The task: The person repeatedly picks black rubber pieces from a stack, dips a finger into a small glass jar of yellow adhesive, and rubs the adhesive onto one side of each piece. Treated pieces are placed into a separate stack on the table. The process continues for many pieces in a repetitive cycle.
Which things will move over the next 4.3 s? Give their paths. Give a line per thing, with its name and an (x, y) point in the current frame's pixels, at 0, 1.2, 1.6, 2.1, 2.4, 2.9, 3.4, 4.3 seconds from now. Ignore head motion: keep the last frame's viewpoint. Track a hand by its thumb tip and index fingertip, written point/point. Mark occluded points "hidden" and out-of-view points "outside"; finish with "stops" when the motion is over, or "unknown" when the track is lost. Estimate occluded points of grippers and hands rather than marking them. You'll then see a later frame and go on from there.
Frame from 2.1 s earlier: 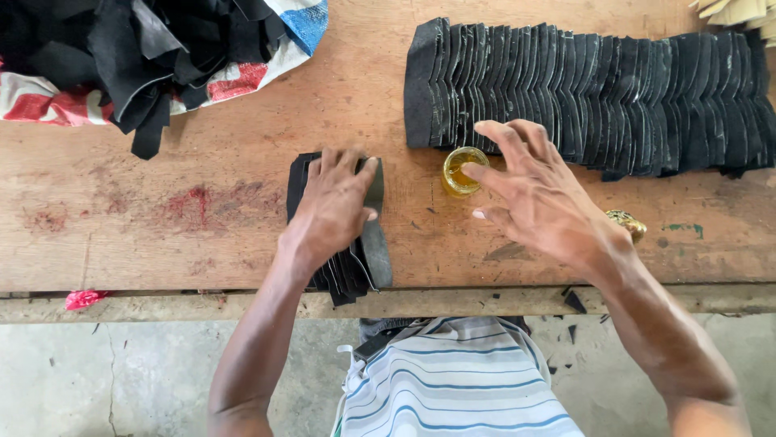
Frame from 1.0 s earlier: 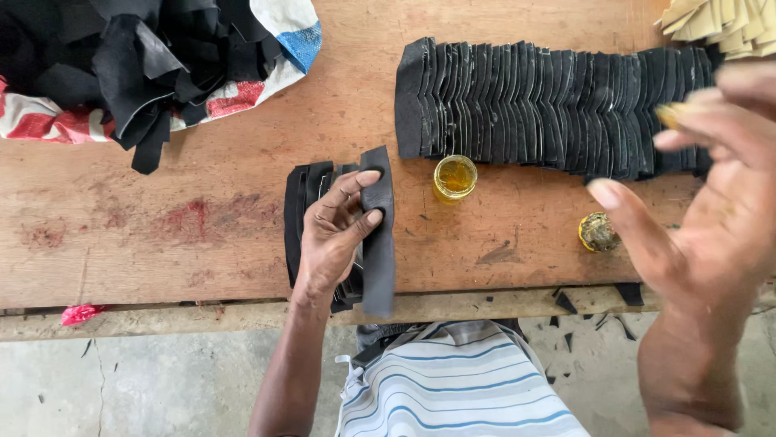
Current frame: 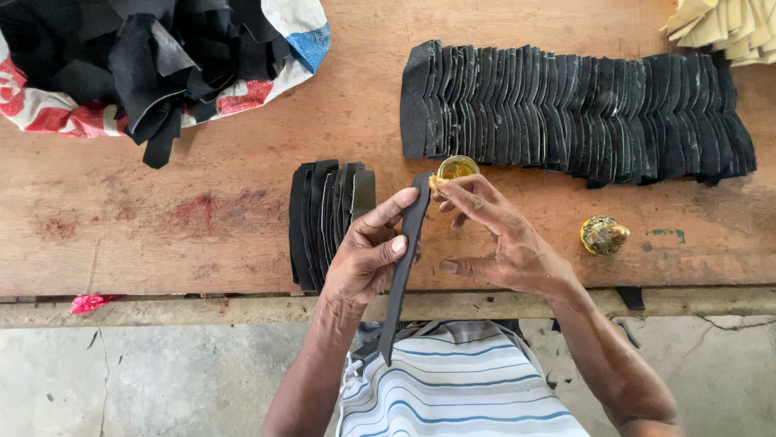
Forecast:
black rubber strip: (404, 261) (409, 243) (401, 256) (403, 273) (404, 260) (399, 250) (403, 249) (415, 215)
left hand: (405, 243)/(411, 194) (410, 224)/(409, 178) (406, 237)/(411, 185) (407, 254)/(419, 201) (407, 239)/(414, 185) (401, 225)/(401, 200) (401, 250)/(402, 222) (409, 250)/(409, 195)
right hand: (443, 279)/(440, 184) (452, 252)/(424, 237) (443, 251)/(417, 223) (446, 222)/(445, 170) (430, 266)/(422, 211) (460, 254)/(455, 220) (468, 228)/(449, 188) (459, 307)/(442, 220)

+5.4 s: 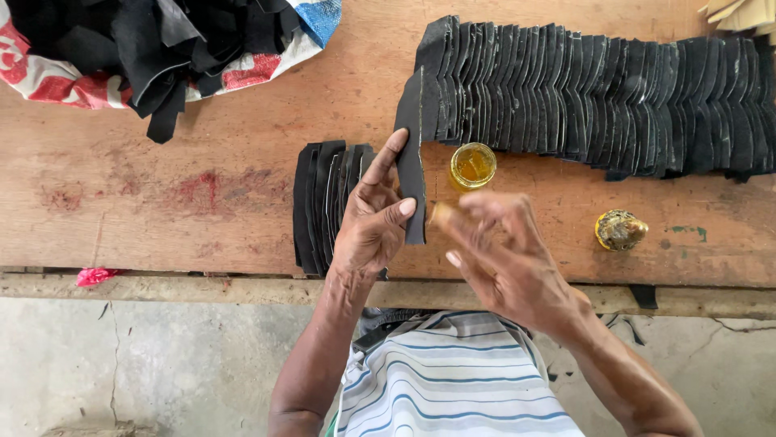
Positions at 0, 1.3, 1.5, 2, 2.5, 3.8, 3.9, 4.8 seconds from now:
black rubber strip: (412, 158) (423, 194) (428, 205) (359, 110) (416, 86) (419, 77) stops
black rubber strip: hidden hidden hidden (369, 224) (369, 224) (386, 220) (387, 222) (402, 239)
left hand: (414, 205)/(403, 137) (417, 236)/(422, 162) (419, 247)/(426, 177) (359, 155)/(365, 167) (414, 93)/(411, 81) (368, 200)/(380, 165) (379, 202)/(378, 167) (401, 213)/(404, 167)
right hand: (451, 256)/(438, 222) (461, 213)/(434, 188) (480, 175)/(465, 129) (487, 227)/(521, 160) (494, 239)/(520, 172) (471, 212)/(455, 172) (474, 212)/(474, 183) (518, 221)/(547, 168)

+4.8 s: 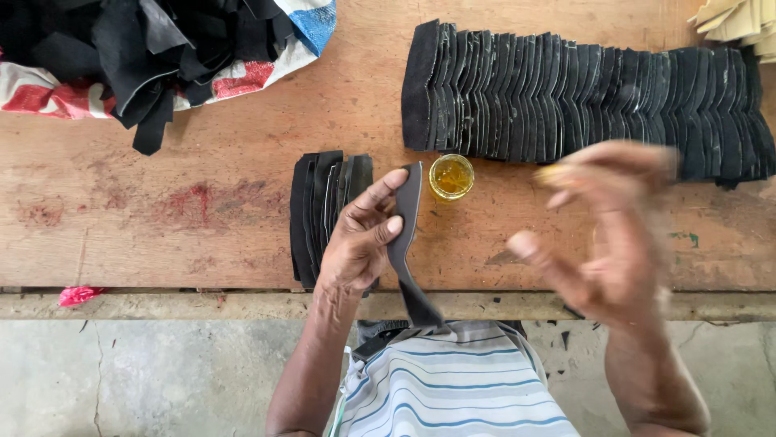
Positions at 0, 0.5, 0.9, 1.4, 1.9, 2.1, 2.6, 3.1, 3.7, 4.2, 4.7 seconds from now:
black rubber strip: (401, 249) (406, 264) (416, 253) (415, 236) (417, 242) (419, 243) (409, 255) (417, 267) (406, 233) (408, 236) (407, 201)
left hand: (399, 222)/(401, 175) (410, 237)/(416, 187) (413, 232)/(415, 170) (418, 225)/(411, 155) (418, 227)/(409, 156) (419, 227)/(410, 159) (416, 238)/(417, 171) (418, 258)/(429, 189) (402, 223)/(399, 197) (401, 248)/(398, 222) (401, 239)/(396, 202)
right hand: (520, 233)/(548, 180) (450, 274)/(444, 178) (446, 270)/(431, 202) (456, 247)/(442, 221) (468, 248)/(447, 229) (475, 240)/(431, 241) (459, 245)/(422, 239) (454, 226)/(462, 170) (470, 240)/(466, 194) (463, 220)/(452, 197) (504, 213)/(512, 189)

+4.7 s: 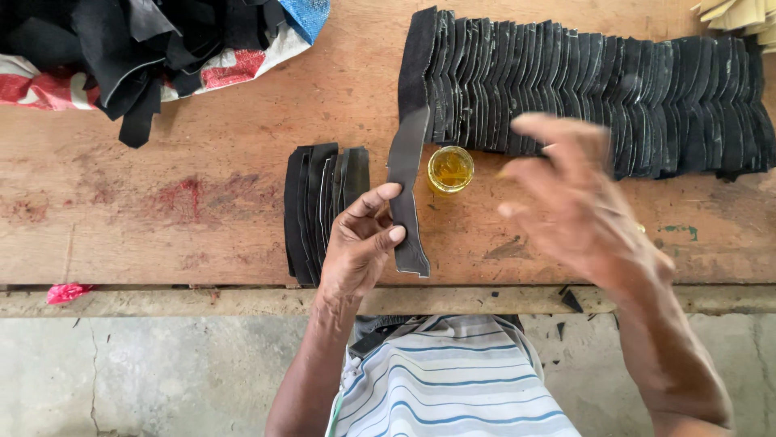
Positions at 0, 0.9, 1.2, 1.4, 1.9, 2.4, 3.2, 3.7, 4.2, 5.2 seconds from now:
black rubber strip: (404, 194) (409, 190) (411, 183) (410, 178) (399, 159) (411, 177) (415, 192) (387, 157) (379, 104) (401, 92)
left hand: (398, 233)/(393, 195) (405, 225)/(401, 182) (410, 223)/(403, 171) (410, 223)/(401, 166) (408, 205)/(392, 148) (413, 221)/(404, 160) (413, 239)/(407, 178) (380, 191)/(380, 158) (366, 98)/(356, 80) (391, 120)/(402, 89)
right hand: (502, 206)/(510, 182) (443, 293)/(434, 244) (439, 290)/(429, 236) (443, 285)/(435, 235) (443, 268)/(420, 257) (461, 220)/(432, 218) (457, 225)/(437, 200) (481, 250)/(487, 217) (499, 224)/(514, 178) (419, 74)/outside

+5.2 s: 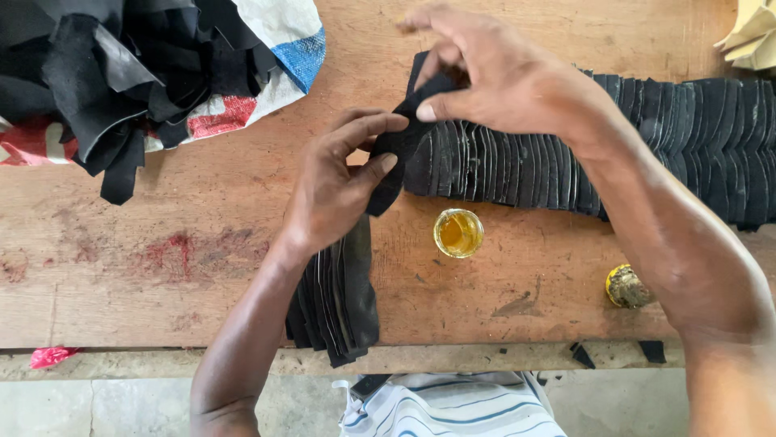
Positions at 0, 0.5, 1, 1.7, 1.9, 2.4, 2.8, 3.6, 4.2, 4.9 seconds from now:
black rubber strip: (360, 282) (360, 282) (360, 282) (360, 282) (360, 282) (393, 259) (396, 269) (391, 252) (403, 304) (414, 301)
small stack of black rubber strips: (332, 289) (332, 289) (332, 289) (332, 289) (332, 289) (361, 272) (360, 268) (351, 269) stops
left hand: (393, 163)/(404, 131) (417, 147)/(410, 109) (415, 154)/(421, 91) (399, 152)/(397, 87) (364, 229)/(325, 159) (399, 234)/(352, 181) (394, 229)/(385, 174) (382, 225)/(374, 196) (392, 274)/(397, 214) (404, 262)/(410, 205)
right hand: (422, 116)/(408, 33) (403, 79)/(372, 15) unknown

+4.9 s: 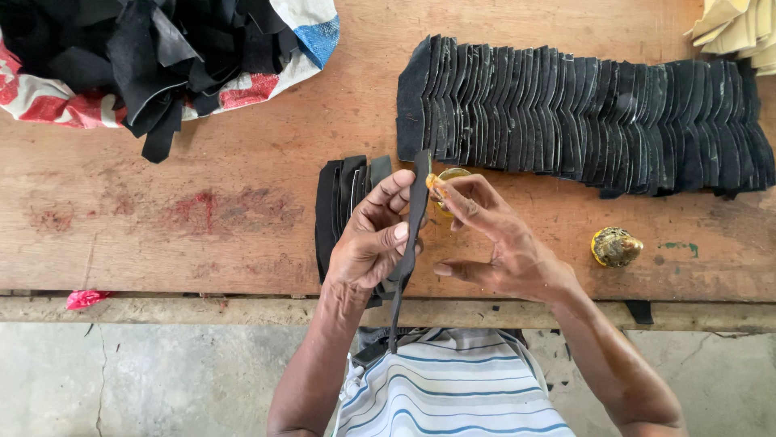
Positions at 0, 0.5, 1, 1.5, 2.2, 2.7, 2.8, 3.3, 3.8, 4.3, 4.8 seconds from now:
black rubber strip: (410, 246) (412, 231) (412, 231) (409, 248) (407, 230) (404, 231) (404, 232) (410, 213) (416, 202) (414, 194) (411, 185)
left hand: (404, 227)/(410, 177) (407, 212)/(405, 163) (409, 215)/(410, 166) (408, 235)/(416, 182) (403, 217)/(403, 172) (394, 243)/(392, 216) (397, 239)/(395, 218) (403, 243)/(401, 193) (408, 247)/(408, 178) (410, 237)/(404, 169) (409, 221)/(405, 156)
right hand: (437, 283)/(437, 189) (439, 263)/(423, 217) (461, 236)/(431, 221) (451, 224)/(424, 206) (434, 280)/(418, 241) (471, 235)/(449, 190) (467, 234)/(449, 198) (506, 242)/(511, 207) (451, 313)/(443, 216) (447, 307)/(435, 239) (440, 302)/(425, 263)

